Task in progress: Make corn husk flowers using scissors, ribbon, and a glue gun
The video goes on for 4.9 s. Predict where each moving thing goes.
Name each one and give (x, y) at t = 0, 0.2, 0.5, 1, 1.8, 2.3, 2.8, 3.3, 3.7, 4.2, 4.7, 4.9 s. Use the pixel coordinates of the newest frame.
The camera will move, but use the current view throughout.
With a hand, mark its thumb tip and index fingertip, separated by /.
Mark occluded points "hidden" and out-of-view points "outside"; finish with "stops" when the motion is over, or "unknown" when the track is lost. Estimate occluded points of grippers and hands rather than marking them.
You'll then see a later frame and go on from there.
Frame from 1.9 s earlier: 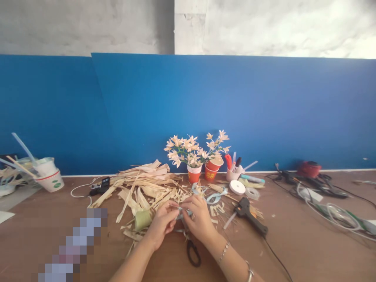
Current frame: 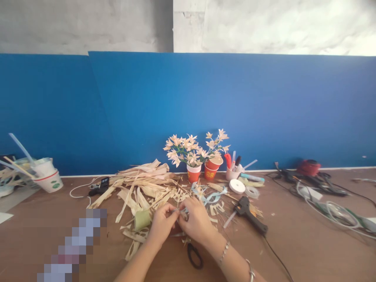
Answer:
light blue ribbon: (183, 211) (183, 212) (181, 211) (181, 212) (183, 208) (186, 209) (188, 209) (189, 208) (183, 210) (210, 198) (190, 208) (191, 207)
left hand: (180, 210)/(178, 216) (178, 209)/(176, 215) (175, 206)/(172, 214) (178, 206)/(176, 213) (179, 207)/(180, 202) (179, 207)/(179, 212) (180, 207)/(180, 206) (181, 209)/(181, 214) (180, 209)/(181, 209) (183, 211)/(183, 214) (181, 210)/(182, 209) (179, 208)/(180, 210)
right hand: (184, 215)/(181, 212) (182, 216)/(180, 211) (180, 219)/(177, 203) (181, 216)/(177, 208) (182, 212)/(183, 212) (186, 214)/(181, 205) (185, 210)/(182, 212) (186, 214)/(183, 213) (188, 210)/(184, 213) (188, 217)/(186, 221) (187, 210)/(184, 213) (185, 209)/(183, 213)

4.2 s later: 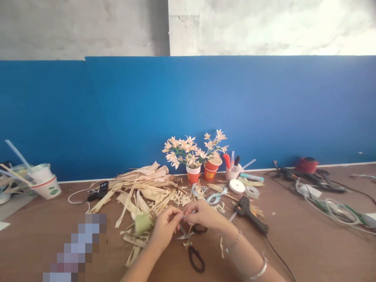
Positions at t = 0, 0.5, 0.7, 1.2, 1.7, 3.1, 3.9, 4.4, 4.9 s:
light blue ribbon: (210, 199) (191, 210) (191, 210) (192, 211) (188, 212) (188, 208) (210, 199) (188, 207) (190, 205)
left hand: (183, 213)/(183, 216) (181, 212)/(182, 211) (180, 211)/(180, 213) (181, 212)/(180, 216) (180, 213)/(179, 218) (179, 212)/(179, 216) (185, 218)/(180, 223) (189, 212)/(186, 215) (187, 205)/(189, 207)
right hand: (189, 219)/(187, 224) (187, 212)/(184, 216) (186, 211)/(184, 215) (184, 216)/(184, 221) (184, 217)/(183, 217) (180, 213)/(181, 216) (181, 217)/(178, 220) (185, 202)/(187, 204) (190, 202)/(189, 206)

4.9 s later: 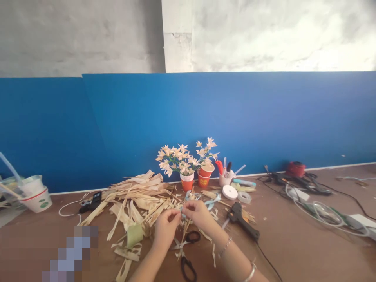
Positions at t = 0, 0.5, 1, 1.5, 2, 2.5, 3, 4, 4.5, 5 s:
light blue ribbon: (184, 213) (185, 215) (194, 212) (196, 212) (186, 210) (185, 209) (191, 213) (195, 212) (185, 215) (184, 210)
black hot glue gun: (240, 220) (240, 220) (238, 214) (220, 208) (199, 200) (200, 202) (209, 196) (223, 198) (196, 213) (197, 213)
left hand: (181, 213)/(183, 215) (181, 213)/(182, 215) (182, 212)/(183, 215) (185, 215)/(185, 218) (184, 213)/(186, 215) (181, 212)/(180, 212) (179, 210)/(176, 209) (179, 210)/(176, 210) stops
right hand: (183, 210)/(183, 214) (185, 212)/(184, 217) (248, 221)/(245, 214) unknown

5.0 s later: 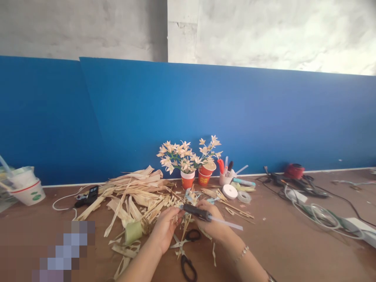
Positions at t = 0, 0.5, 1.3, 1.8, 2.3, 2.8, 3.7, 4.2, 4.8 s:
light blue ribbon: (184, 208) (185, 212) (185, 212) (185, 210) (190, 212) (198, 209) (186, 209) (185, 213) (188, 216)
black hot glue gun: (198, 212) (197, 214) (197, 214) (198, 212) (221, 215) (239, 216) (242, 220) stops
left hand: (180, 209)/(179, 208) (181, 209)/(180, 208) (181, 210)/(179, 209) (181, 209)/(179, 209) (180, 208)/(179, 211) (181, 209)/(180, 210) (183, 211)/(185, 211) (178, 213)/(180, 215) (179, 218)/(186, 218)

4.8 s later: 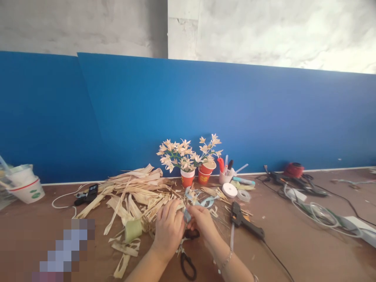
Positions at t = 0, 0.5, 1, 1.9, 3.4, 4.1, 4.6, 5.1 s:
light blue ribbon: (187, 214) (188, 213) (185, 212) (185, 213) (187, 212) (192, 208) stops
left hand: (178, 216)/(185, 216) (184, 215)/(188, 215) (182, 213)/(184, 215) (180, 213)/(183, 216) (183, 215)/(186, 222) (173, 201)/(174, 205) (173, 200)/(173, 201) (171, 200)/(169, 200)
right hand: (186, 205)/(189, 215) (187, 205)/(189, 216) (184, 209)/(186, 214) (185, 211)/(186, 215) (185, 214)/(187, 218) (194, 252)/(187, 239) (192, 263)/(184, 243) (196, 264)/(186, 246)

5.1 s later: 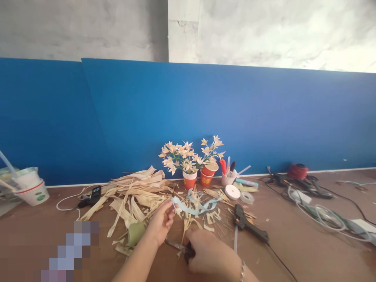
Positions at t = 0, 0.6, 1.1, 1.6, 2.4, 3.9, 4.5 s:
light blue ribbon: (194, 210) (194, 212) (192, 212) (195, 209) (202, 207) stops
black-handled scissors: (185, 250) (202, 241) (203, 214) (196, 223) (187, 220) stops
left hand: (174, 202)/(172, 203) (169, 202)/(169, 203) (171, 201)/(170, 202) (175, 203)/(173, 204) (177, 205)/(176, 207) (178, 208)/(173, 212) (176, 210)/(171, 214)
right hand: (199, 268)/(189, 250) (212, 254)/(195, 238) (209, 225)/(201, 219) (197, 230)/(192, 223) (187, 229)/(184, 221) (191, 225)/(185, 224) (190, 227)/(185, 224)

